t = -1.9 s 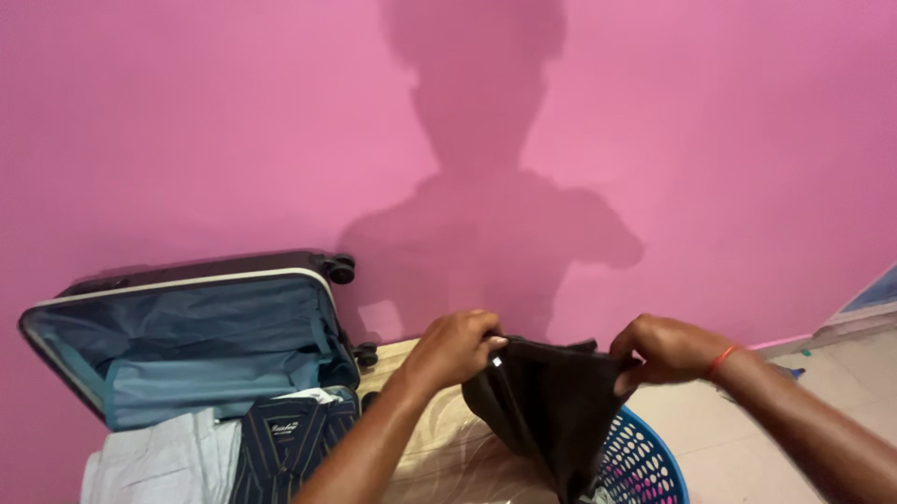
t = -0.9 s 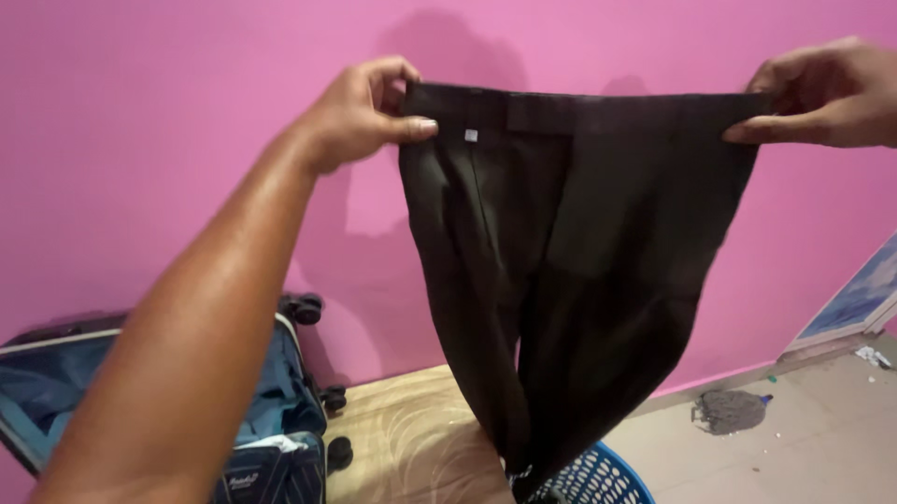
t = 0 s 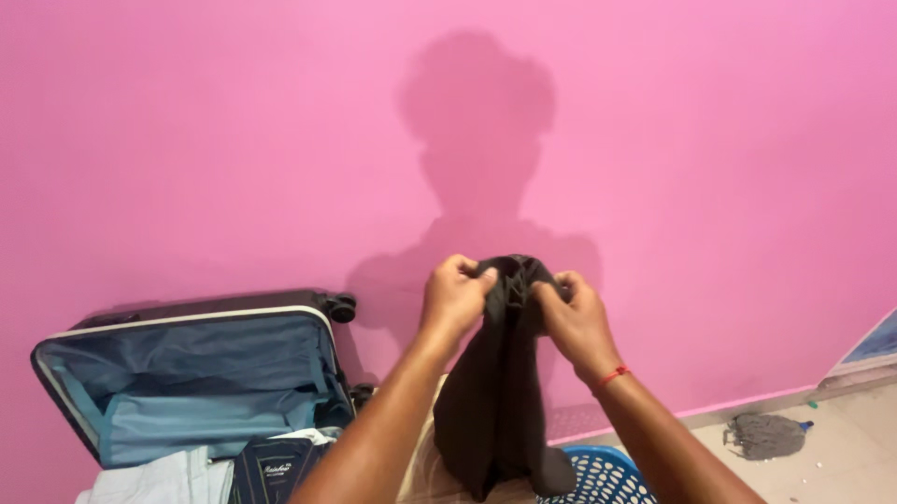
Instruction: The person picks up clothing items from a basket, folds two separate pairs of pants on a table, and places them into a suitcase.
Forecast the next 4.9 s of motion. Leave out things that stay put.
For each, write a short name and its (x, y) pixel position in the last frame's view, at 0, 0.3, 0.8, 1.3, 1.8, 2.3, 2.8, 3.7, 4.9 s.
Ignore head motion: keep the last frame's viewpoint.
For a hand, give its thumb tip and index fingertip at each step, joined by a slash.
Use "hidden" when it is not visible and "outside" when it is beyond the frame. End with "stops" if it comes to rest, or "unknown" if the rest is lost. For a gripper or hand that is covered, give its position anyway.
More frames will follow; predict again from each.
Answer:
dark olive trousers: (493, 385) (491, 402) (513, 382) (525, 394) (531, 406) (532, 411) (514, 419) (516, 422) (541, 426)
left hand: (493, 274)/(483, 273) (503, 282)/(494, 279) (407, 275)/(421, 274) (463, 290)/(450, 283) (497, 304)/(483, 306) (537, 323)/(517, 315) (523, 310)/(508, 313) (521, 332)/(516, 318) (515, 367)/(523, 305)
right hand: (540, 285)/(540, 291) (526, 288)/(524, 297) (604, 274)/(583, 270) (609, 291)/(581, 288) (569, 312)/(596, 325) (584, 304)/(590, 317) (526, 316)/(539, 312) (538, 318)/(542, 312) (583, 333)/(558, 315)

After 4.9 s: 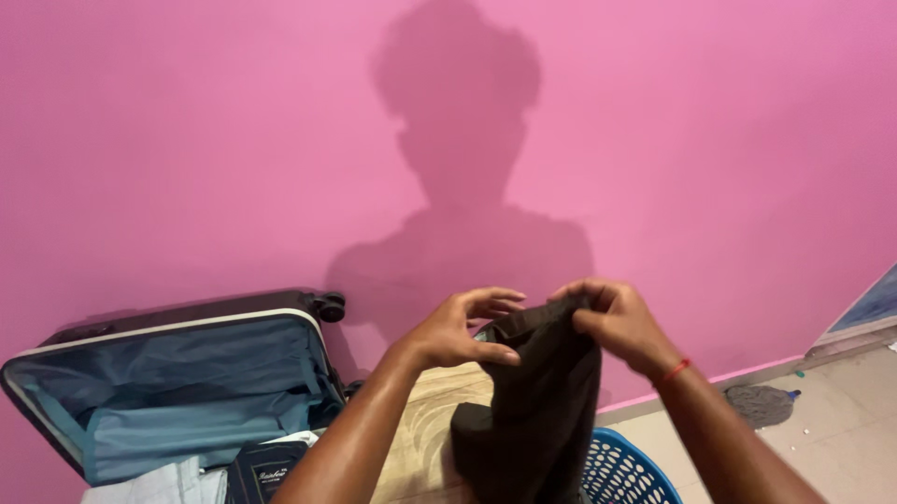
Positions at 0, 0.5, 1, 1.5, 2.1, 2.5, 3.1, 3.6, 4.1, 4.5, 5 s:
dark olive trousers: (540, 417) (579, 314) (602, 282) (592, 346) (591, 340) (587, 339) (509, 330) (369, 499) (356, 497) (338, 483) outside
left hand: (511, 359)/(516, 294) (566, 202)/(570, 180) (622, 126)/(609, 106) (589, 225)/(578, 198) (600, 201)/(594, 183) (615, 189)/(601, 176) (405, 219)/(410, 201) outside outside (160, 495)/(149, 493) outside
right hand: (579, 319)/(553, 302) (656, 154)/(630, 138) (712, 103)/(690, 80) (671, 215)/(662, 209) (668, 216)/(652, 180) (655, 209)/(658, 189) (423, 169)/(415, 159) (353, 498)/(347, 474) (494, 489)/outside (540, 434)/(521, 422) (551, 453)/(544, 449)

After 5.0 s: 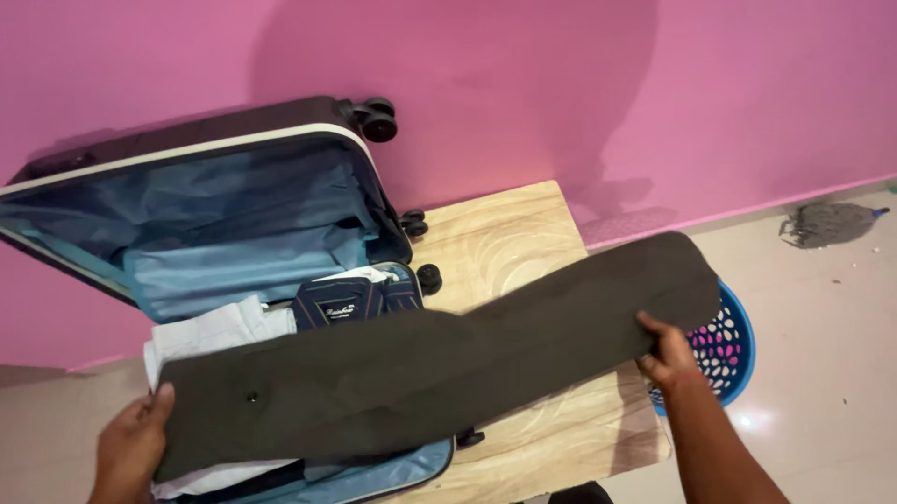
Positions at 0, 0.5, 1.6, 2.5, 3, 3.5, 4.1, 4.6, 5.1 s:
dark olive trousers: (442, 367) (400, 369) (419, 358) (453, 343) (397, 354) (369, 359) (378, 349) (395, 363) (450, 348)
left hand: (169, 391)/(169, 399) (165, 385)/(157, 391) (377, 326)/(362, 296) (402, 280)/(396, 281) (477, 311)/(455, 277) (472, 333)/(446, 293) (474, 326)/(445, 292) (528, 386)/(515, 397) (506, 348)/(480, 352)
right hand: (645, 302)/(632, 297) (634, 311)/(624, 305) (587, 320)/(601, 302) (636, 318)/(629, 325) (571, 302)/(587, 271) (552, 316)/(579, 283) (559, 373)/(592, 339) (637, 349)/(604, 367) (642, 301)/(626, 302)

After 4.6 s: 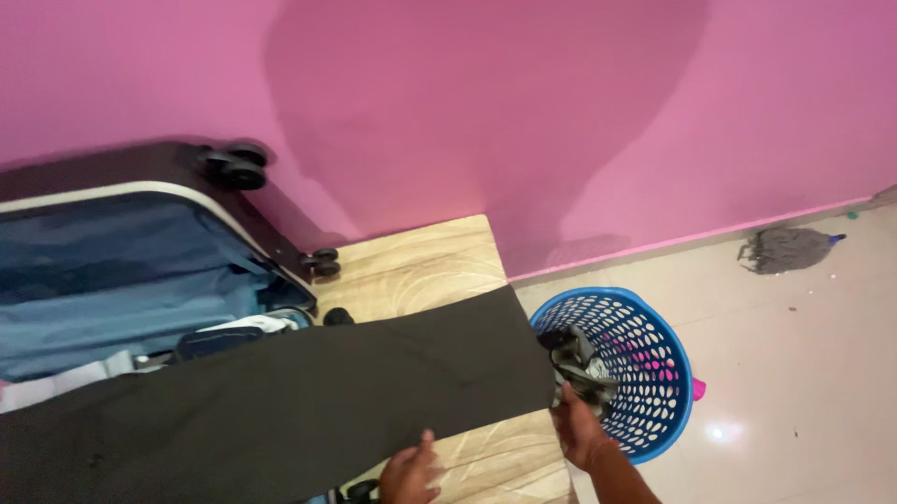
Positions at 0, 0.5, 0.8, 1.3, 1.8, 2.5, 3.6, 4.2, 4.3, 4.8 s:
dark olive trousers: (294, 406) (352, 391) (351, 392) (351, 389) (352, 396) (364, 391) (332, 390) (342, 378) (343, 375) (343, 369)
left hand: (437, 432)/(424, 443) (408, 394)/(385, 395) (400, 399)/(389, 421) (427, 355)/(389, 361) (440, 347)/(409, 301) (482, 389)/(440, 320) (440, 373)/(415, 338) stops
right hand: (562, 385)/(529, 403) (570, 333)/(557, 331) (570, 360)/(563, 352) (473, 333)/(487, 296) (511, 322)/(519, 289) (496, 348)/(513, 300) (435, 347)/(442, 304) (494, 324)/(510, 286) (502, 318)/(521, 283) (487, 334)/(499, 294)

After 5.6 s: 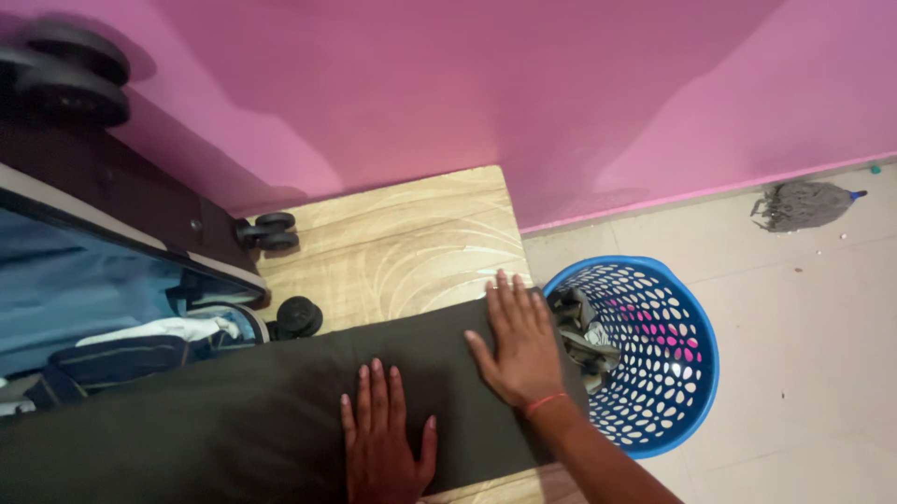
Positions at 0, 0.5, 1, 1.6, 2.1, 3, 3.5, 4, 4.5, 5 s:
dark olive trousers: (294, 420) (307, 418) (330, 413) (305, 441) (213, 443) (212, 446) (228, 433) (189, 466) (191, 465) (205, 463)
left hand: (429, 420)/(388, 369) (431, 418)/(392, 369) (433, 414)/(393, 364) (427, 411)/(386, 375) (455, 376)/(444, 365) (405, 377)/(383, 338) (399, 379)/(377, 339) (406, 377)/(381, 339) (400, 355)/(390, 347) (405, 351)/(395, 355)
right hand: (470, 334)/(490, 281) (594, 389)/(566, 422) (610, 356)/(588, 346) (661, 385)/(676, 347) outside/(450, 456) (452, 463)/(452, 440) (649, 391)/(642, 383) (515, 486)/(502, 461) outside/(444, 484) (503, 334)/(499, 315)

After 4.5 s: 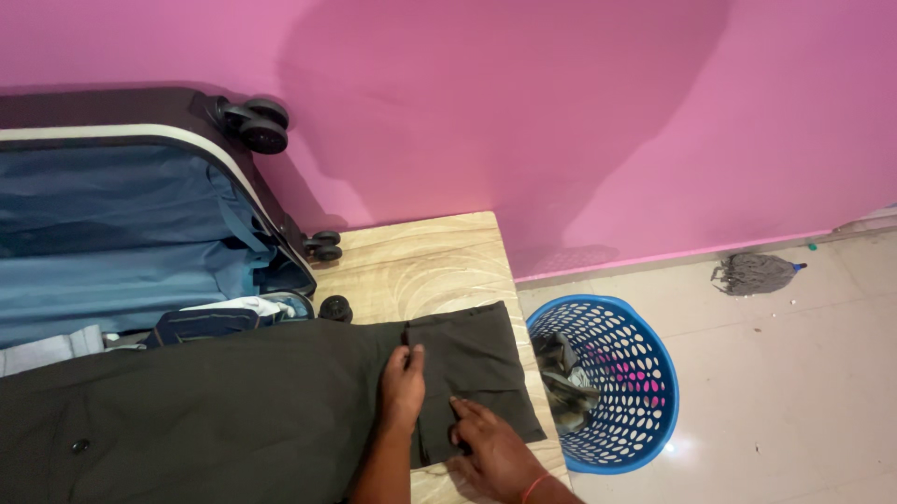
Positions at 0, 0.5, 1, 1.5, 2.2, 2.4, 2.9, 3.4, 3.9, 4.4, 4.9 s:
dark olive trousers: (266, 413) (275, 415) (281, 410) (285, 398) (339, 387) (346, 385) (341, 384) (293, 402) (269, 400) (263, 402) (255, 408)
left hand: (424, 345)/(413, 344) (427, 344)/(417, 350) (430, 348)/(412, 349) (422, 332)/(418, 347) (509, 308)/(502, 304) (507, 300)/(502, 299) (516, 298)/(500, 293) (443, 399)/(408, 392) (424, 376)/(412, 371) (398, 401)/(384, 379) (406, 410)/(379, 393)
right hand: (459, 450)/(460, 434) (505, 325)/(502, 312) (503, 299)/(509, 301) (528, 359)/(536, 361) (535, 406)/(545, 417) (548, 405)/(554, 416) (536, 431)/(554, 431) (538, 450)/(547, 442) (526, 424)/(542, 419) (524, 422)/(540, 416) (499, 377)/(512, 372)

